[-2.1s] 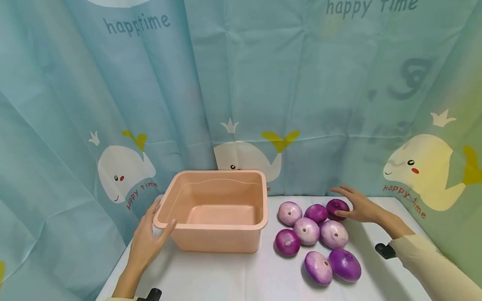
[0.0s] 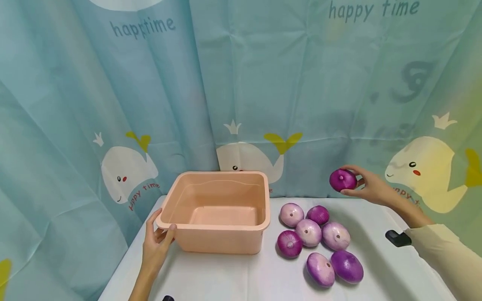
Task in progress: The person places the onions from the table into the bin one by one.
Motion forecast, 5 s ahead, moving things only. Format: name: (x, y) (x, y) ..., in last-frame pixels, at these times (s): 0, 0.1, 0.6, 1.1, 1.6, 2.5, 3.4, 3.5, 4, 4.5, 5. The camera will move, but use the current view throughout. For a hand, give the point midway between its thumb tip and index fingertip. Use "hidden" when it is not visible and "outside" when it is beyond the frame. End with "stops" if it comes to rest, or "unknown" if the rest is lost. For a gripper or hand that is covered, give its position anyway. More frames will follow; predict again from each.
dark magenta onion: (343, 180) (343, 176) (340, 174) (312, 166) (267, 167) (224, 187) (251, 209) stops
right hand: (342, 183) (342, 178) (340, 175) (311, 168) (265, 169) (220, 191) (215, 198) (215, 198) (228, 191) (274, 189) (312, 201)

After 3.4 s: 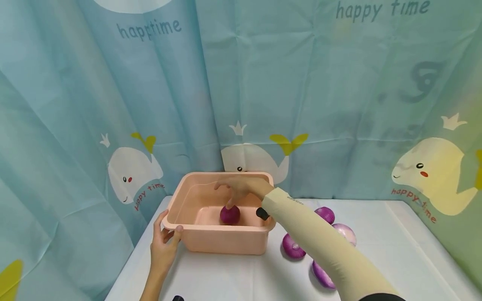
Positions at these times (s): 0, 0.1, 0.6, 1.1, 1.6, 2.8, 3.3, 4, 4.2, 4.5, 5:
pale lilac onion: (344, 235) (344, 235) (344, 235) (344, 235) (344, 235) (344, 237) (344, 237) (346, 219) (345, 203) (343, 185) (344, 177)
right hand: (220, 199) (220, 199) (233, 192) (280, 191) (318, 203) (340, 237) (340, 236) (342, 219) (341, 202) (342, 185) (343, 177)

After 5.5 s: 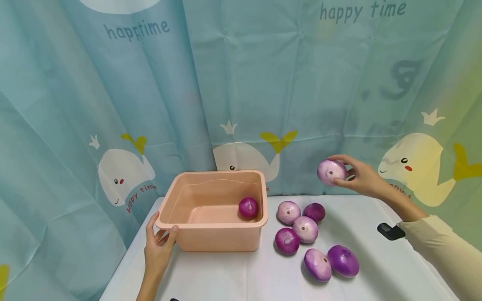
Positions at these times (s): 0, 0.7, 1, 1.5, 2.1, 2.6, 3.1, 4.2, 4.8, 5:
pale lilac onion: (331, 172) (274, 163) (252, 168) (230, 181) (226, 187) (227, 207) stops
right hand: (331, 172) (271, 163) (249, 168) (227, 182) (221, 186) (220, 183) (246, 186) (336, 222) (344, 253) (343, 258)

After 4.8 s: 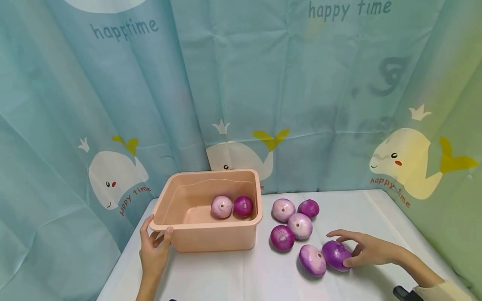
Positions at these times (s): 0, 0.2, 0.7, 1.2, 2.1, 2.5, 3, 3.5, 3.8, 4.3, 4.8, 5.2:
large violet onion: (337, 256) (337, 256) (335, 256) (335, 255) (328, 199) (321, 168) (315, 156) (298, 153) (273, 154) (232, 166) (206, 185) (202, 191)
right hand: (337, 249) (337, 253) (334, 254) (334, 253) (326, 201) (318, 169) (313, 156) (296, 155) (270, 156) (229, 167) (202, 187) (198, 193)

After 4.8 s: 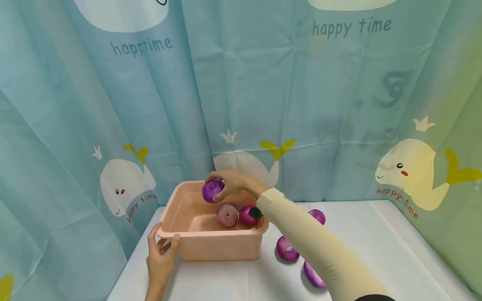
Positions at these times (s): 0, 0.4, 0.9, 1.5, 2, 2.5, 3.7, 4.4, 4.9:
large violet onion: (214, 191) (210, 197) (208, 222) stops
right hand: (209, 194) (205, 200) (200, 197) (209, 191) (237, 183) (279, 186) (313, 216) stops

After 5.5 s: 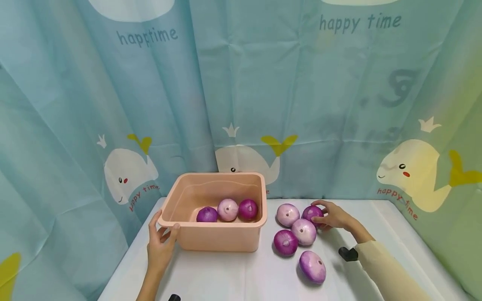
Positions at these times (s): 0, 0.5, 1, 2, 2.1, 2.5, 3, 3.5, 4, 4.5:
small magenta onion: (313, 216) (314, 207) (315, 180) (304, 160) (304, 159) (296, 158) (263, 167) (229, 181) (220, 187) hidden
right hand: (312, 215) (312, 205) (315, 180) (307, 160) (305, 160) (298, 160) (262, 168) (226, 184) (216, 191) (216, 184)

